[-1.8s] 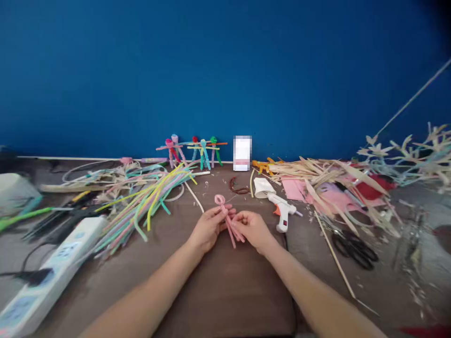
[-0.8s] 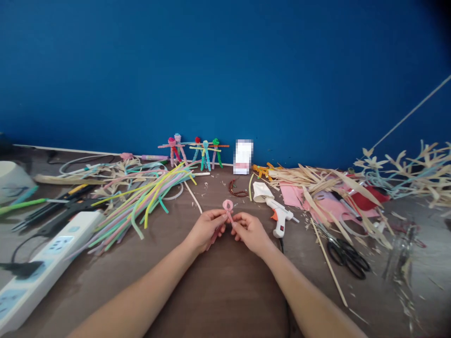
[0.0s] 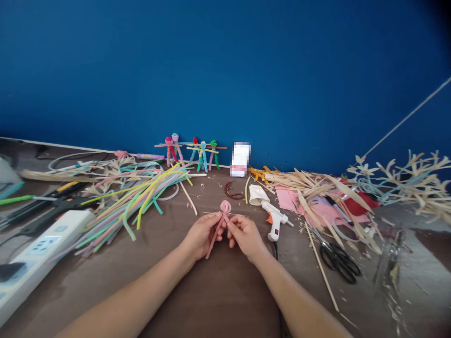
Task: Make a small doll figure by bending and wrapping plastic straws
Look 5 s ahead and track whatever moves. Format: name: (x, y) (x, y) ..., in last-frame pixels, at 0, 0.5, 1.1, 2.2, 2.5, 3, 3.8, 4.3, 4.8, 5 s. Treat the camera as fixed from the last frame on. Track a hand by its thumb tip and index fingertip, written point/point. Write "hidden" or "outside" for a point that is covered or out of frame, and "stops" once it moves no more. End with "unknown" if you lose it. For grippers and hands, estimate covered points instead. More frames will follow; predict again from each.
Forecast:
pink looped straw doll: (223, 219) (228, 219) (228, 220) (228, 229) (228, 232) (227, 237) (230, 231) (229, 231) (227, 226) (223, 223)
left hand: (223, 213)/(226, 223) (228, 217)/(232, 215) (228, 217)/(230, 217) (229, 230)/(230, 227) (227, 221)/(233, 223) (227, 221)/(235, 221) (232, 228)/(234, 225) (231, 228)/(235, 226) (229, 221)/(233, 220) (226, 217)/(229, 222)
right hand: (226, 222)/(228, 229) (228, 220)/(227, 221) (229, 218)/(232, 218) (227, 224)/(228, 228) (226, 228)/(227, 232) (225, 232)/(227, 237) (229, 224)/(232, 230) (229, 224)/(229, 229) (228, 222)/(225, 224) (226, 224)/(222, 222)

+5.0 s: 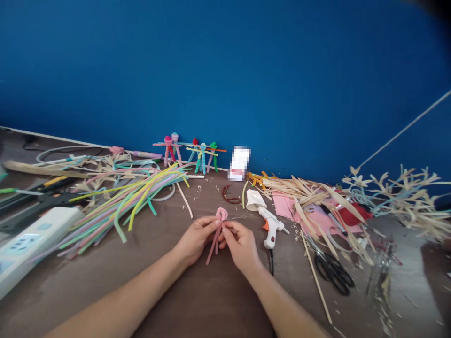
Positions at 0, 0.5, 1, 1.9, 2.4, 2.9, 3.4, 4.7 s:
pink looped straw doll: (219, 228) (221, 231) (220, 233) (218, 208) (212, 213) (213, 215) (214, 217) (215, 220)
yellow bendy straw: (146, 190) (146, 190) (146, 190) (146, 190) (150, 182) (156, 148) (259, 236) (260, 247)
left hand: (223, 222)/(225, 227) (225, 222)/(225, 222) (226, 224)/(224, 227) (216, 215)/(217, 217) (218, 211)/(216, 212) unknown
right hand: (222, 229)/(218, 226) (233, 225)/(226, 225) (232, 226)/(228, 223) (181, 208)/(170, 205) (141, 206)/(137, 211) (164, 106)/(139, 90) (227, 214)/(225, 219) (225, 223)/(221, 227)

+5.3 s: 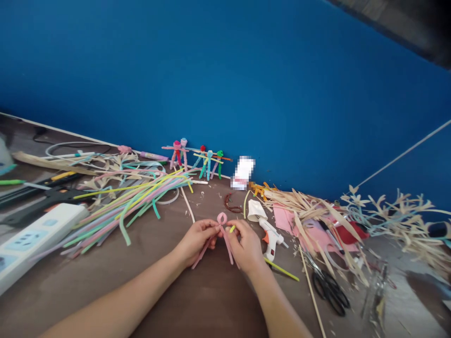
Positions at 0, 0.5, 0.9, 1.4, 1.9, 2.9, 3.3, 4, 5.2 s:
yellow bendy straw: (264, 259) (264, 257) (263, 258) (263, 255) (223, 226) (236, 267) (237, 266) (246, 270) (227, 227)
right hand: (230, 231)/(227, 225) (232, 227)/(229, 230) (232, 225)/(228, 231) (229, 227)/(227, 230) (227, 230)/(222, 233) (221, 230)/(219, 230) (221, 229)/(220, 228) (226, 226)/(225, 230) (227, 227)/(227, 230)

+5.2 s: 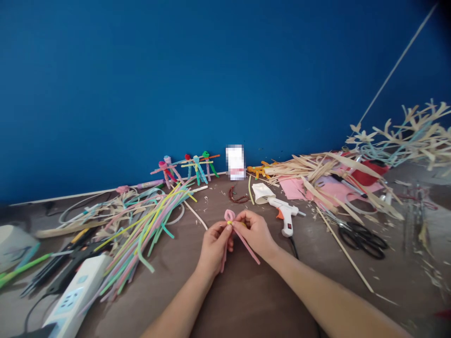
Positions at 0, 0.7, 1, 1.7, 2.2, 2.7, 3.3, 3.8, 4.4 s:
yellow bendy straw: (230, 223) (242, 226) (243, 227) (243, 228) (243, 226) (243, 225) (248, 225) (275, 233) (275, 231)
left hand: (233, 225)/(233, 226) (232, 225)/(232, 224) (235, 228)/(238, 228) (229, 228)/(233, 226) (231, 230)/(235, 228) (228, 225)/(231, 226) (227, 222)/(231, 228) (227, 222)/(229, 231) (227, 223)/(226, 232)

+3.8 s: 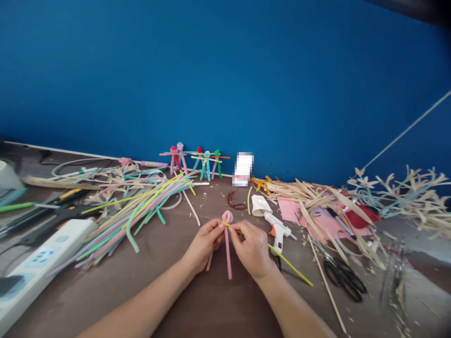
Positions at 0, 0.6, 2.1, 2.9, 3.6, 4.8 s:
pink looped straw doll: (226, 232) (225, 233) (223, 234) (223, 255) (226, 246) (226, 249)
yellow bendy straw: (270, 247) (269, 245) (268, 244) (256, 255) (280, 246) (291, 252)
left hand: (225, 223)/(224, 232) (225, 224)/(221, 233) (226, 224)/(222, 233) (226, 249)/(228, 254) (229, 233)/(227, 240) (232, 238)/(228, 245)
right hand: (234, 228)/(230, 233) (234, 231)/(230, 236) (232, 232)/(228, 236) (231, 242)/(234, 242) (236, 243)/(231, 246) (246, 242)/(244, 245)

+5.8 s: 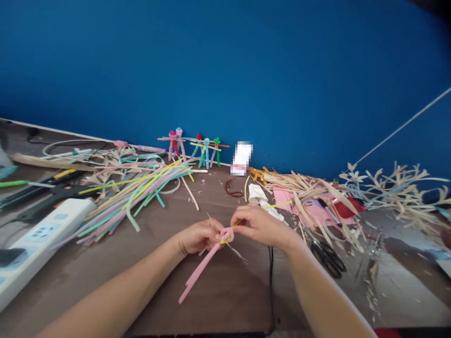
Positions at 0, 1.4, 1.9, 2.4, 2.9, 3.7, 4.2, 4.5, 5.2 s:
pink looped straw doll: (218, 245) (224, 244) (222, 237) (223, 236) (224, 225) (218, 224) (218, 218) (216, 214) (215, 214)
yellow bendy straw: (264, 208) (240, 190) (238, 186) (240, 180) (238, 175) (260, 202) (244, 261) (267, 241) (260, 211)
left hand: (220, 240)/(227, 244) (231, 238)/(221, 241) (226, 232)/(217, 234) (232, 233)/(229, 231) (229, 224)/(230, 225) (227, 222)/(227, 223) (225, 215)/(225, 217) (225, 207)/(223, 212) (223, 209)/(223, 214)
right hand: (232, 229)/(232, 231) (230, 223)/(229, 231) (234, 232)/(228, 227) (234, 224)/(227, 220) (232, 222)/(224, 215) (229, 219)/(222, 217) (228, 225)/(221, 219) (230, 223)/(222, 218) (236, 215)/(234, 212)

